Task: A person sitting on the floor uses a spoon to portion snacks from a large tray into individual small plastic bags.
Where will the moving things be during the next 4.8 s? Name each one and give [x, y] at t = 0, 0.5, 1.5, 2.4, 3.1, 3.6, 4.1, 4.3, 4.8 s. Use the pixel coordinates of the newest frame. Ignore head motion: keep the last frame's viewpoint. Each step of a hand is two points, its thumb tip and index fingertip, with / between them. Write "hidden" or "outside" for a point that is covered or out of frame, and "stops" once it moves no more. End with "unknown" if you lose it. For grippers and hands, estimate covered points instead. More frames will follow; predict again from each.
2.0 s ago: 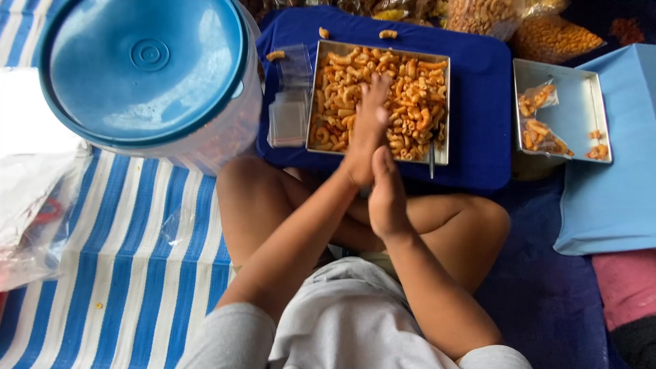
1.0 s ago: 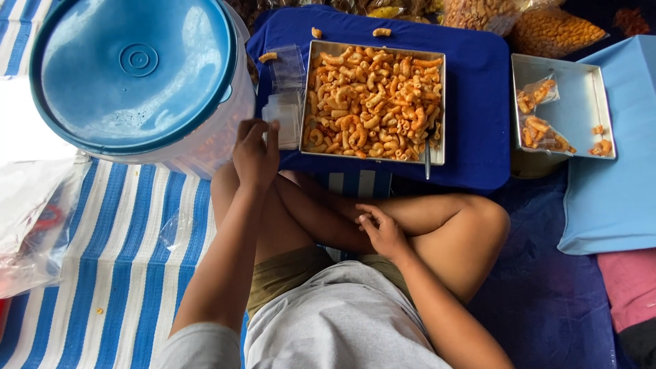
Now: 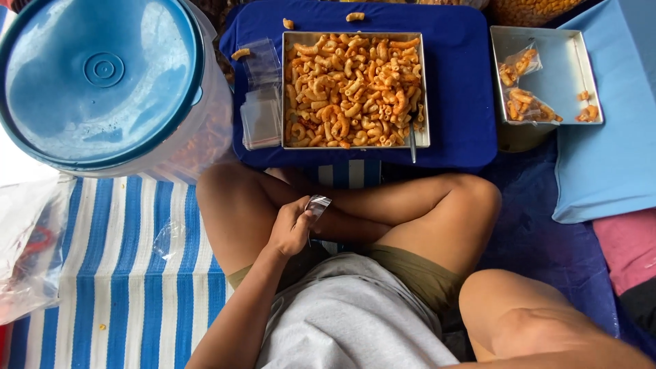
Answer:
small clear plastic bag: [318, 207] [341, 203] [332, 174] [349, 203] [350, 210] [348, 201] [354, 209] [339, 194] [338, 187]
left hand: [318, 210]/[313, 223] [341, 200]/[341, 197] [352, 185]/[342, 167] [341, 185]/[345, 217] [341, 191]/[339, 231] [354, 208]/[340, 196] [354, 206]/[351, 197] [344, 203]/[342, 195] [344, 206]/[345, 195]
right hand: outside/[384, 340] [348, 196]/[345, 168] [359, 181]/[359, 181] [358, 195]/[354, 191] [346, 198]/[353, 197] [348, 193]/[355, 197] [347, 193]/[350, 200] [349, 196]/[353, 189] [351, 195]/[356, 193]

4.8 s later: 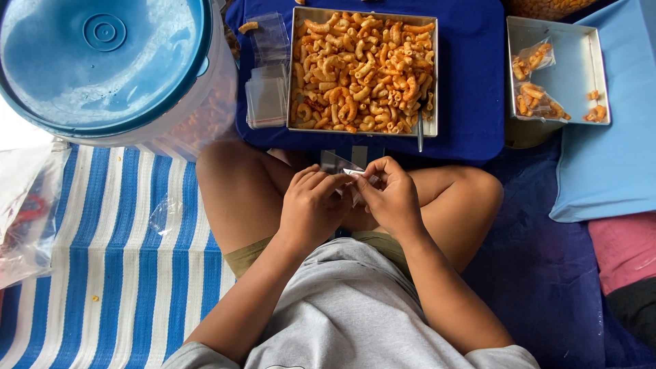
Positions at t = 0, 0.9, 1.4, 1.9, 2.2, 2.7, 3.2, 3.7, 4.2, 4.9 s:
small clear plastic bag: [344, 170] [350, 173] [361, 174] [358, 180] [351, 170] [349, 177] [351, 182] [346, 186] [345, 175] [358, 174]
left hand: [350, 189]/[352, 178] [359, 200]/[368, 188] [345, 164]/[345, 150] [348, 157]/[344, 155] [331, 159]/[341, 139] [324, 158]/[330, 144] [341, 163]/[350, 148] [331, 163]/[336, 153] [331, 164]/[330, 142] [349, 171]/[347, 156]
right hand: [357, 179]/[363, 178] [351, 180]/[356, 174] [351, 170]/[361, 176] [349, 170]/[359, 178] [351, 166]/[357, 179] [340, 174]/[365, 159] [346, 173]/[351, 172] [343, 177]/[349, 176] [352, 170]/[355, 172] [351, 174]/[359, 190]

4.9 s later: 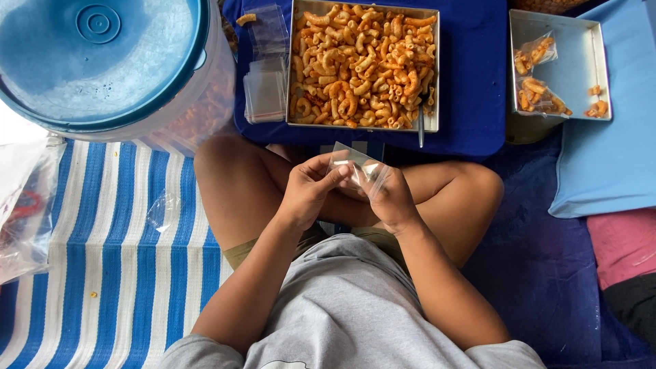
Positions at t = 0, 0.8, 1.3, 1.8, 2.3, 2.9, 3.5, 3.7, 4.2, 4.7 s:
small clear plastic bag: [358, 170] [321, 162] [307, 154] [295, 154] [317, 137] [357, 114] [378, 115] [376, 115] [364, 129] [352, 137]
metal spoon: [420, 122] [420, 122] [440, 113] [457, 107] [447, 117] [437, 96] [415, 98] [406, 98] [373, 124] [354, 146]
left hand: [349, 167]/[347, 152] [309, 149]/[318, 160] [295, 144]/[306, 150] [285, 147]/[293, 154] [305, 128]/[310, 142] [338, 108]/[341, 120] [358, 112]/[361, 119] [352, 108]/[360, 117] [343, 108]/[364, 113] [333, 107]/[351, 110]
right hand: [350, 170]/[359, 187] [409, 140]/[424, 125] [447, 121]/[450, 109] [480, 104]/[467, 103] [475, 117]/[461, 115] [472, 89]/[456, 90] [439, 83]/[421, 89] [427, 83]/[413, 90] [390, 110]/[377, 112] [370, 145]/[364, 146]

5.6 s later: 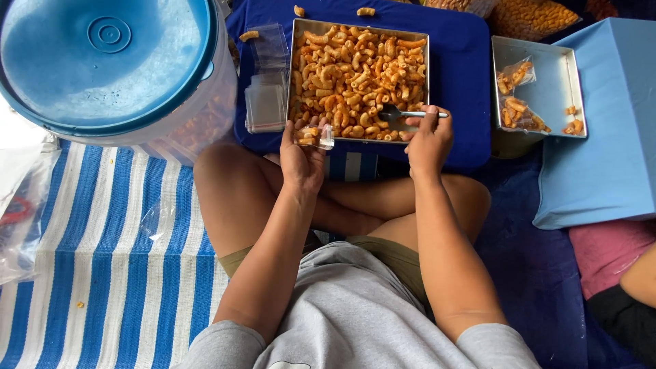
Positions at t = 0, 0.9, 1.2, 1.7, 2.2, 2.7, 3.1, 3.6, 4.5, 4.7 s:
small clear plastic bag: [315, 136] [313, 145] [324, 129] [335, 126] [353, 127] [348, 125] [347, 120] [350, 118] [285, 133] [303, 127]
metal spoon: [410, 114] [409, 111] [407, 105] [390, 122] [403, 110] [392, 108] [391, 109] [400, 104] [420, 118] [414, 118]
left hand: [289, 118]/[303, 122] [290, 126]/[304, 128] [297, 112]/[311, 113] [312, 109]/[323, 105] [341, 119]/[337, 112] [333, 116]/[340, 112] [328, 114]/[337, 107] [329, 115]/[336, 108] [266, 130]/[280, 126] [284, 126]/[295, 122]
right hand: [433, 108]/[422, 110] [428, 106]/[416, 107] [440, 101]/[426, 104] [420, 105]/[407, 112] [433, 96]/[418, 100] [421, 95]/[406, 99] [418, 97]/[405, 100] [432, 99]/[416, 98] [445, 111]/[434, 114] [436, 114]/[424, 115]

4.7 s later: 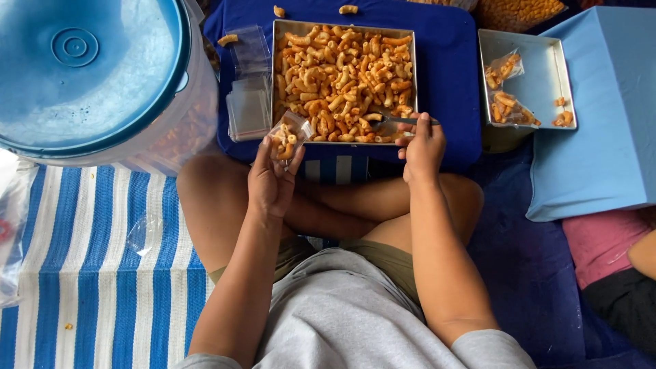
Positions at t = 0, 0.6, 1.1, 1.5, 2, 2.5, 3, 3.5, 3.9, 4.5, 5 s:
small clear plastic bag: [288, 136] [329, 136] [339, 126] [337, 122] [329, 119] [254, 138] [269, 141] [268, 140] [265, 142] [273, 143] [324, 129]
metal spoon: [402, 120] [407, 106] [380, 117] [375, 126] [369, 122] [340, 128] [402, 114] [403, 133] [423, 130] [411, 136] [396, 110]
left hand: [268, 137]/[279, 132] [309, 128]/[318, 122] [317, 121]/[330, 116] [314, 113]/[329, 107] [304, 114]/[321, 105] [230, 133]/[251, 129] [232, 141]/[257, 127] [227, 144]/[253, 123] [222, 149]/[251, 126] [243, 143]/[263, 129] [295, 124]/[313, 114]
right hand: [424, 115]/[412, 116] [446, 94]/[429, 98] [409, 118]/[396, 115] [404, 132]/[390, 128] [410, 135]/[395, 128] [371, 123]/[361, 123] [438, 117]/[429, 114] [437, 123]/[426, 127] [450, 129]/[441, 128] [437, 135]/[427, 135] [438, 110]/[424, 109]

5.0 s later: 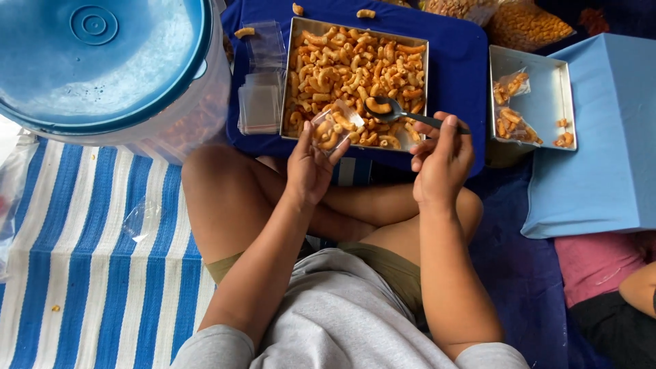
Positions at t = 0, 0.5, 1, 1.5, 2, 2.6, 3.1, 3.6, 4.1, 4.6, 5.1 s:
small clear plastic bag: [334, 129] [338, 126] [338, 125] [340, 128] [300, 160] [327, 174] [331, 167] [351, 172] [353, 183] [356, 178] [388, 177]
metal spoon: [412, 116] [380, 122] [391, 112] [395, 114] [413, 117] [406, 125] [400, 127] stops
left hand: [307, 122]/[324, 113] [324, 121]/[333, 112] [317, 122]/[328, 114] [319, 121]/[331, 114] [282, 151]/[300, 147] [312, 164]/[322, 155] [314, 157]/[325, 146] [330, 160]/[343, 149] [344, 170]/[352, 159] [348, 169]/[352, 156] [386, 170]/[387, 157]
right hand: [451, 119]/[437, 118] [409, 126]/[397, 123] [422, 120]/[411, 116] [431, 126]/[419, 118] [435, 130]/[431, 129] [428, 151]/[416, 154] [422, 161]/[398, 173] [382, 163]/[376, 161] [369, 166]/[375, 172] [369, 178]/[374, 177] [404, 180]/[409, 181]

